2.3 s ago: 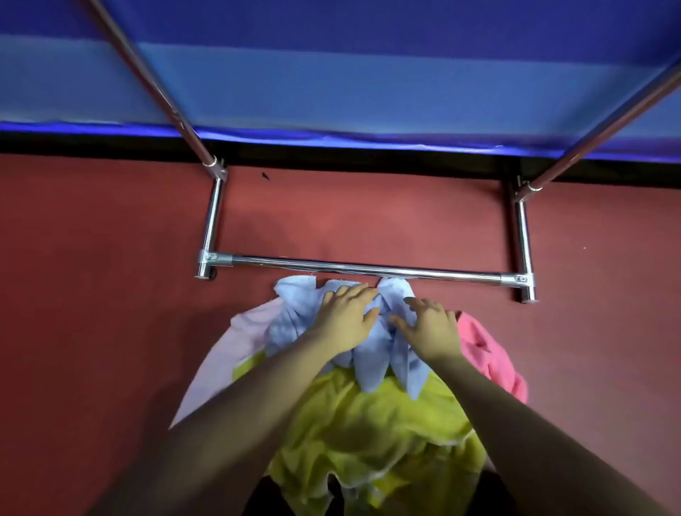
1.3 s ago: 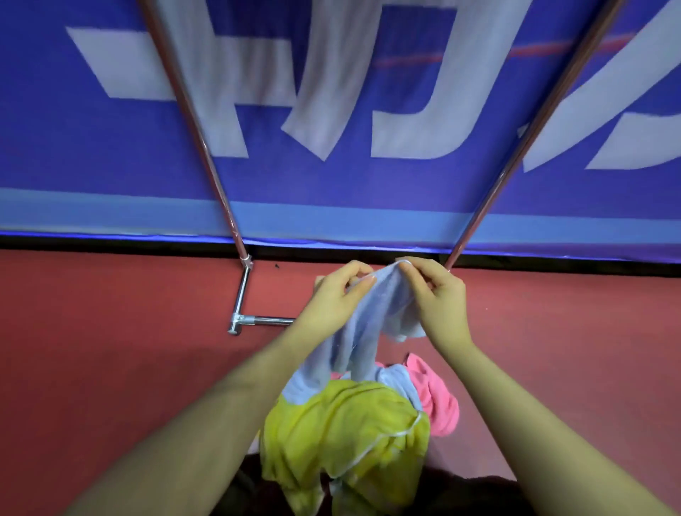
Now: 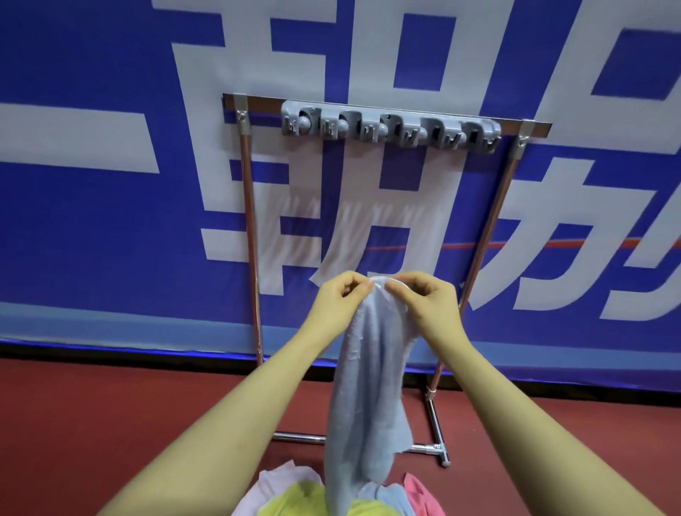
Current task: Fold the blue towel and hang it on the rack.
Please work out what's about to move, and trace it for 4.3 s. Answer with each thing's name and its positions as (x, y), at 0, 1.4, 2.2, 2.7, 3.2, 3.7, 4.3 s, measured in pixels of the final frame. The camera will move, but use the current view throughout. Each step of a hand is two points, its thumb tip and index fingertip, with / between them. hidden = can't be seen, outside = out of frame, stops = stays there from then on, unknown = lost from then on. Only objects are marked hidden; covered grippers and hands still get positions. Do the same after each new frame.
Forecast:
light blue towel: (368, 388) (362, 374) (361, 369) (360, 382) (373, 377) (352, 358) (368, 382)
left hand: (370, 283)/(375, 292) (351, 235)/(353, 246) (349, 212)/(353, 224) (335, 237)/(348, 236) (386, 249)/(386, 249) (335, 235)/(338, 237) (395, 267)/(395, 272)
right hand: (388, 282)/(385, 279) (394, 296)/(397, 305) (396, 273)/(394, 273) (412, 290)/(415, 292) (397, 266)/(397, 264) (413, 301)/(418, 301) (403, 263)/(402, 261)

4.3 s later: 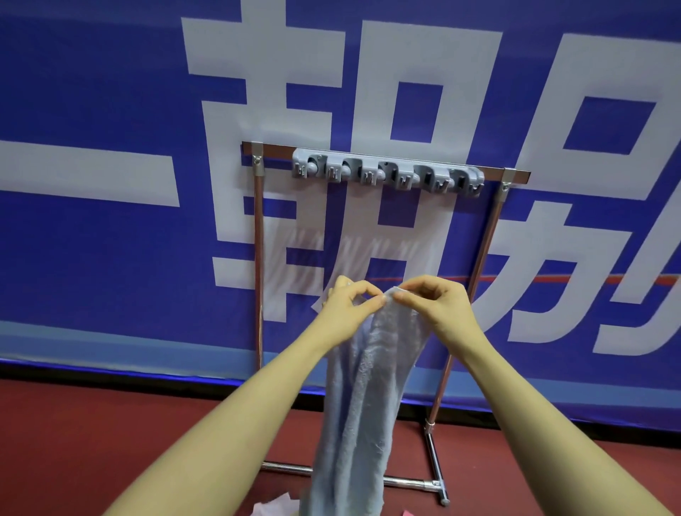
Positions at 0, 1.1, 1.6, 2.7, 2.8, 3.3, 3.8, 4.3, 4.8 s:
light blue towel: (362, 399) (344, 406) (362, 394) (389, 384) (386, 385) (360, 387) (374, 370) (375, 370) (364, 381)
left hand: (387, 296)/(387, 301) (356, 289)/(358, 283) (376, 278)/(375, 272) (393, 275)/(393, 283) (391, 273)/(388, 285) (383, 264)/(379, 275) (360, 299)/(356, 298) (345, 263)/(346, 268) (345, 283)/(348, 277)
right hand: (394, 293)/(393, 291) (400, 291)/(394, 288) (364, 304)/(379, 287) (414, 270)/(421, 256) (416, 274)/(422, 261) (405, 273)/(407, 277) (421, 270)/(423, 259) (433, 267)/(431, 259) (441, 272)/(438, 266)

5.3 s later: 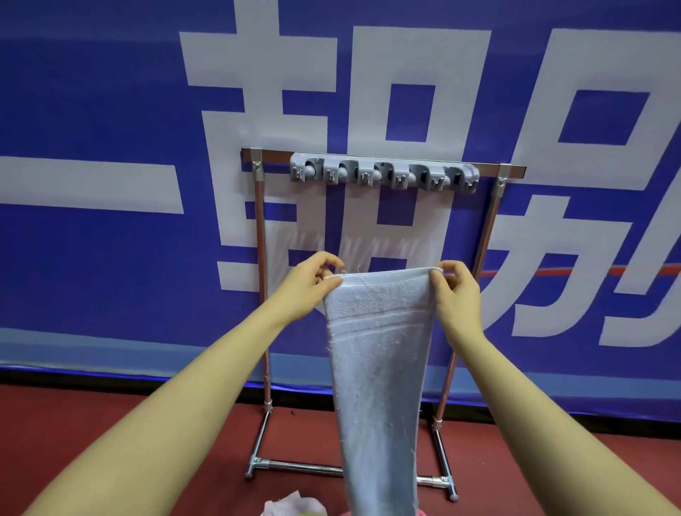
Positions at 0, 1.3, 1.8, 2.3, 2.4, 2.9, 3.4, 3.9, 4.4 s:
light blue towel: (378, 383) (369, 384) (368, 384) (361, 380) (361, 378) (382, 376) (369, 370) (353, 369) (369, 354)
left hand: (339, 278)/(344, 269) (387, 277)/(387, 273) (388, 273)/(387, 273) (385, 264)/(384, 263) (381, 264)/(380, 259) (365, 270)/(366, 270) (379, 258)/(372, 258) (365, 256)/(362, 256) (364, 257)/(360, 248)
right hand: (436, 269)/(433, 269) (395, 278)/(394, 276) (395, 284)/(394, 272) (384, 280)/(387, 275) (388, 275)/(388, 275) (405, 271)/(406, 271) (405, 263)/(413, 261) (396, 264)/(402, 248) (398, 234)/(399, 226)

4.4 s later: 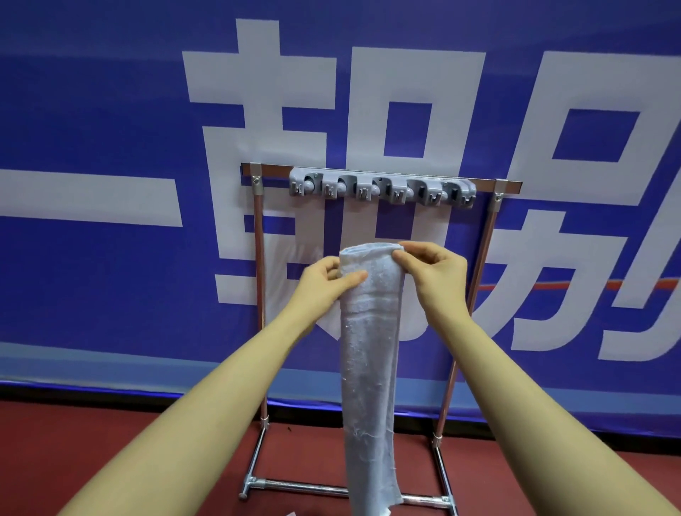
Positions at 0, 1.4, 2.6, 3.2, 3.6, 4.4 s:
light blue towel: (368, 372) (352, 349) (382, 362) (343, 374) (357, 364) (383, 378)
left hand: (363, 273)/(359, 264) (342, 246)/(348, 240) (369, 293)/(372, 280) (349, 266)/(353, 253) (338, 263)/(339, 249) (373, 282)/(378, 274)
right hand: (396, 250)/(398, 243) (371, 287)/(362, 308) (406, 275)/(403, 274) (375, 295)/(387, 298) (372, 291)/(380, 292) (418, 270)/(419, 275)

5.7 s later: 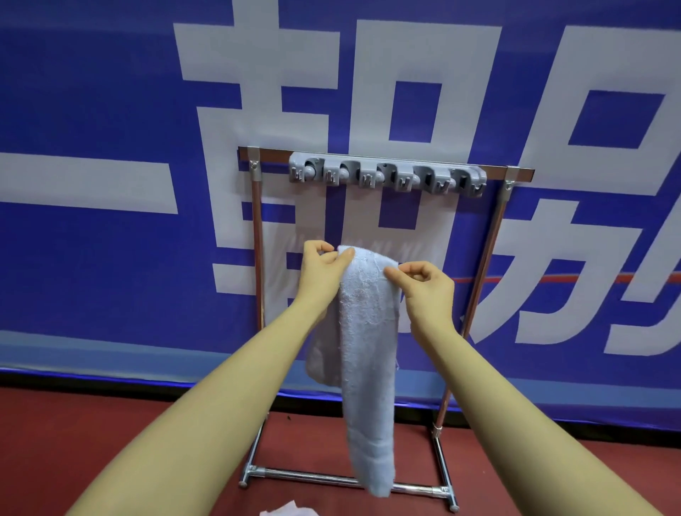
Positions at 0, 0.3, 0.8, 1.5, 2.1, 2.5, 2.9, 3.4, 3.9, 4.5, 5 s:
light blue towel: (364, 356) (400, 356) (374, 355) (389, 351) (378, 345) (394, 349) (393, 362) (392, 349) (382, 352) (394, 358) (380, 346)
left hand: (352, 250)/(334, 248) (379, 292)/(361, 268) (390, 257)/(384, 245) (390, 261)/(390, 236) (375, 258)/(352, 245) (378, 267)/(372, 243) (380, 268)/(379, 247) (388, 272)/(388, 249) (377, 266)/(371, 245) (381, 269)/(377, 271) (376, 249)/(372, 240)
right hand: (387, 268)/(395, 270) (407, 260)/(413, 264) (416, 276)/(427, 244) (419, 264)/(437, 255) (404, 268)/(412, 270) (417, 269)/(418, 260) (417, 274)/(420, 263) (418, 278)/(425, 251) (409, 274)/(414, 278) (419, 276)/(413, 273) (415, 275)/(419, 263)

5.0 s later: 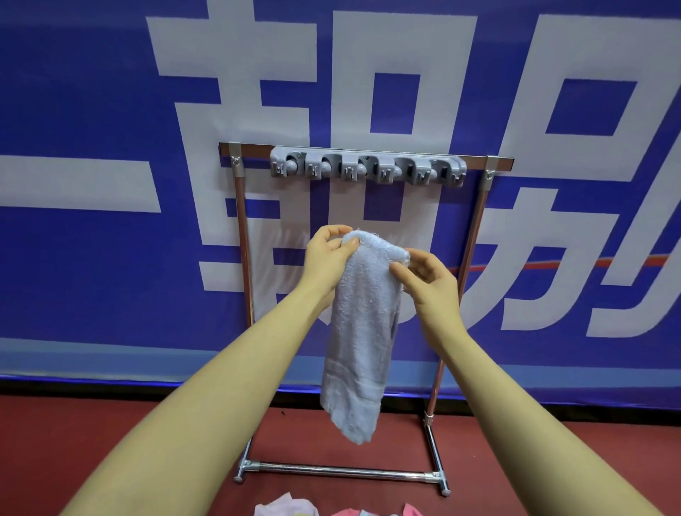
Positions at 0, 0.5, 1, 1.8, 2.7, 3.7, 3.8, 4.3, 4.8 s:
light blue towel: (362, 335) (342, 326) (361, 341) (357, 352) (308, 311) (270, 232) (269, 235) (274, 237) (276, 240)
left hand: (356, 240)/(351, 231) (336, 235)/(336, 227) (348, 241)/(348, 234) (355, 248)/(357, 235) (300, 241)/(306, 247) (271, 159)/(273, 167) (270, 160)/(272, 172) (263, 175)/(270, 179) (281, 189)/(263, 176)
right hand: (393, 264)/(397, 252) (390, 264)/(389, 265) (394, 266)/(393, 265) (397, 258)/(384, 258) (322, 228)/(317, 235) (287, 172)/(282, 177) (286, 172)/(281, 179) (281, 195)/(284, 190) (295, 181)/(287, 178)

